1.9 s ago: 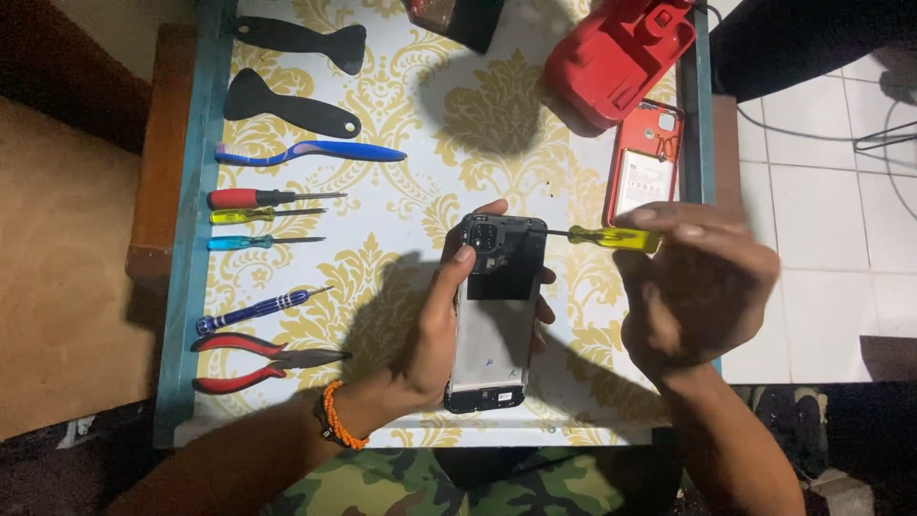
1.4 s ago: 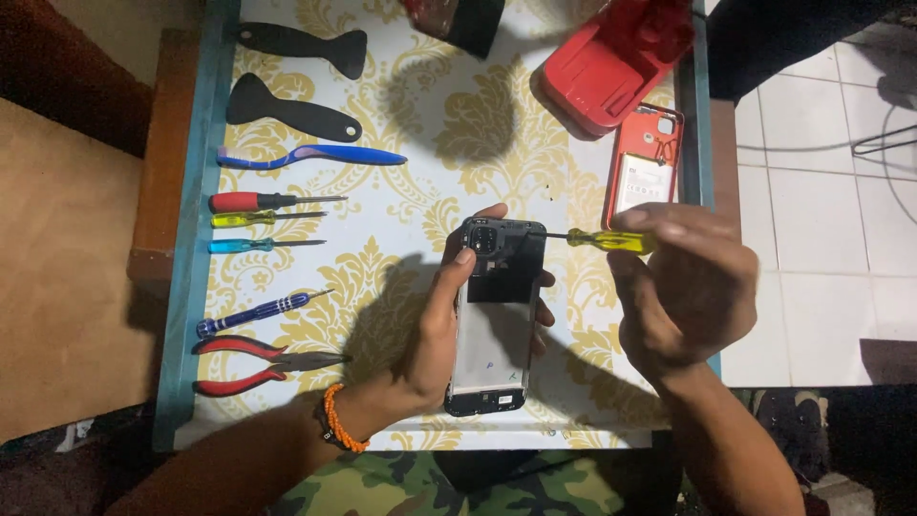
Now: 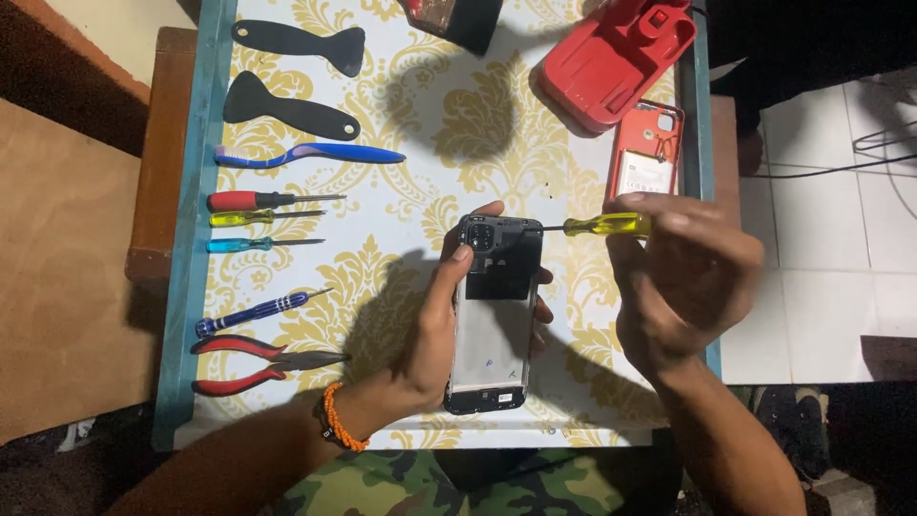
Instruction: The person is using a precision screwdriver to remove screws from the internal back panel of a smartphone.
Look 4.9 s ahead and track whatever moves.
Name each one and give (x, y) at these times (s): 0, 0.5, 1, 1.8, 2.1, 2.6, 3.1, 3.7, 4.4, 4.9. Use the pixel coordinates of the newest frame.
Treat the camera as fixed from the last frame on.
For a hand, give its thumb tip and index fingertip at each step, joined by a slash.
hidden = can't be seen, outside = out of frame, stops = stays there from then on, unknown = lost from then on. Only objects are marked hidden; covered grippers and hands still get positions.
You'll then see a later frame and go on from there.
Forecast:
right hand: (622, 251)/(676, 229) (620, 239)/(662, 217) (626, 243)/(654, 224) (596, 248)/(651, 240) (611, 244)/(643, 225) (600, 259)/(645, 232) (589, 255)/(631, 236) (595, 253)/(663, 236) (624, 259)/(685, 238) (610, 247)/(656, 240)

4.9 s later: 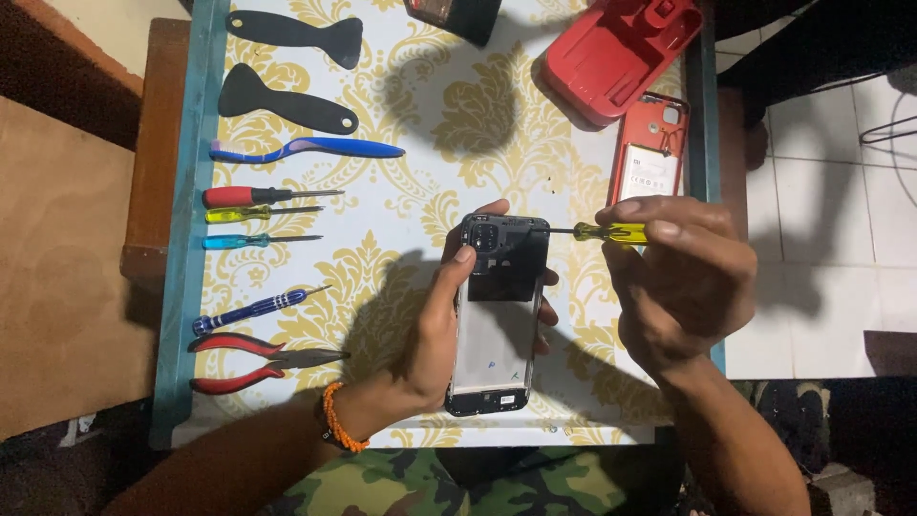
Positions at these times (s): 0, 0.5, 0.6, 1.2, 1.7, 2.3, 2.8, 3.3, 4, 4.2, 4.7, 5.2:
yellow-handled screwdriver: (603, 232) (601, 236) (601, 235) (626, 293) (621, 294) (625, 288) (627, 283) (615, 280) (609, 278) (614, 273) (614, 273) (616, 264)
left hand: (470, 250)/(506, 209) (469, 248)/(507, 211) (470, 249)/(506, 210) (474, 267)/(520, 219) (473, 268)/(520, 220) (474, 269)/(519, 222) (473, 267)/(519, 219) (470, 265)/(514, 221) stops
right hand: (615, 246)/(663, 240) (611, 250)/(660, 241) (610, 248)/(659, 242) (623, 311)/(686, 328) (640, 311)/(707, 328) (652, 332)/(707, 322) (660, 381)/(713, 312) (653, 377)/(693, 306) (621, 319)/(674, 301) (640, 293)/(688, 307) (647, 347)/(712, 289) (630, 325)/(709, 277)

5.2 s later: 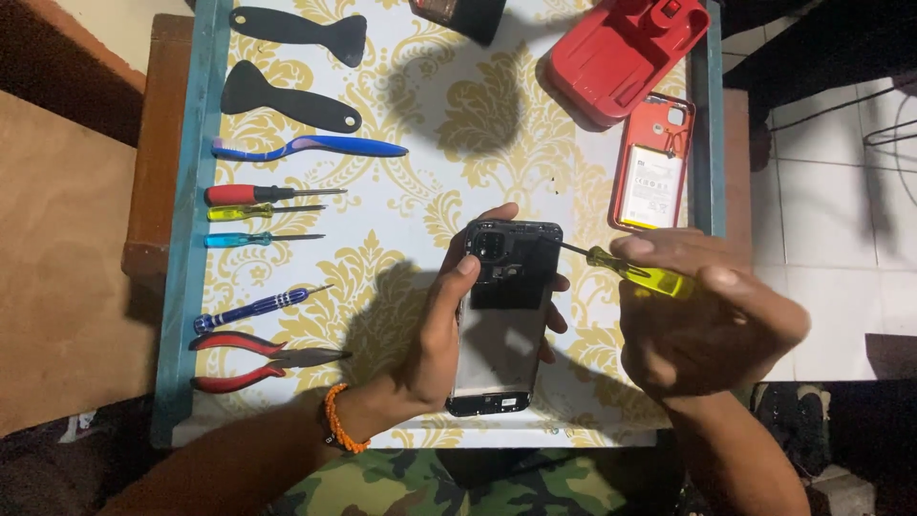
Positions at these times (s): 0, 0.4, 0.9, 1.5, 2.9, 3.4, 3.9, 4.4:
opened black smartphone: (503, 317) (503, 317) (502, 316) (500, 314) (500, 313) (481, 297) (467, 285) (469, 286)
yellow-handled screwdriver: (623, 267) (617, 275) (614, 264) (607, 260) (634, 250) (632, 172) (605, 197) (610, 208)
left hand: (473, 259)/(519, 216) (474, 260)/(519, 214) (473, 258)/(520, 214) (469, 253)/(510, 211) (470, 251)/(510, 209) (448, 235)/(481, 193) (425, 223)/(457, 175) (426, 227)/(458, 176)
right hand: (637, 328)/(719, 281) (614, 295)/(676, 290) (608, 282)/(678, 287) (617, 280)/(660, 269) (639, 251)/(726, 263) (652, 161)/(693, 151) (611, 195)/(623, 179) (609, 225)/(614, 223)

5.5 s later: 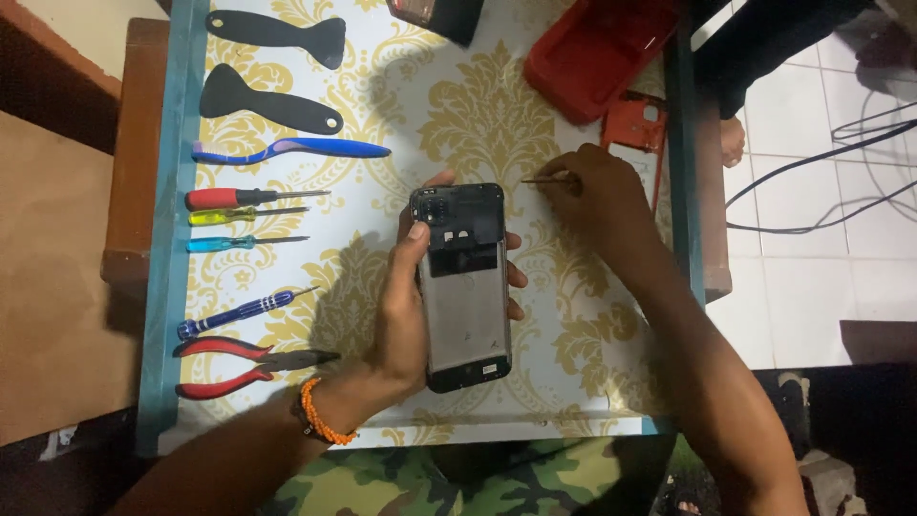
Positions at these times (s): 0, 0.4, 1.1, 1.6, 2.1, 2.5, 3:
opened black smartphone: (464, 287) (462, 286) (472, 291) stops
yellow-handled screwdriver: (550, 179) (571, 185) (636, 202) (713, 202) (646, 213) (618, 284) (600, 284)
left hand: (420, 226)/(456, 179) (423, 225)/(455, 179) (433, 230)/(468, 184) (441, 243)/(484, 190) (446, 244)/(487, 194) (441, 241)/(481, 189) (440, 240)/(480, 190)
right hand: (544, 186)/(538, 177) (629, 159)/(608, 156) (668, 184)/(634, 177) (697, 200)/(654, 185) (705, 234)/(680, 212) (622, 298)/(612, 278) (594, 301)/(594, 276)

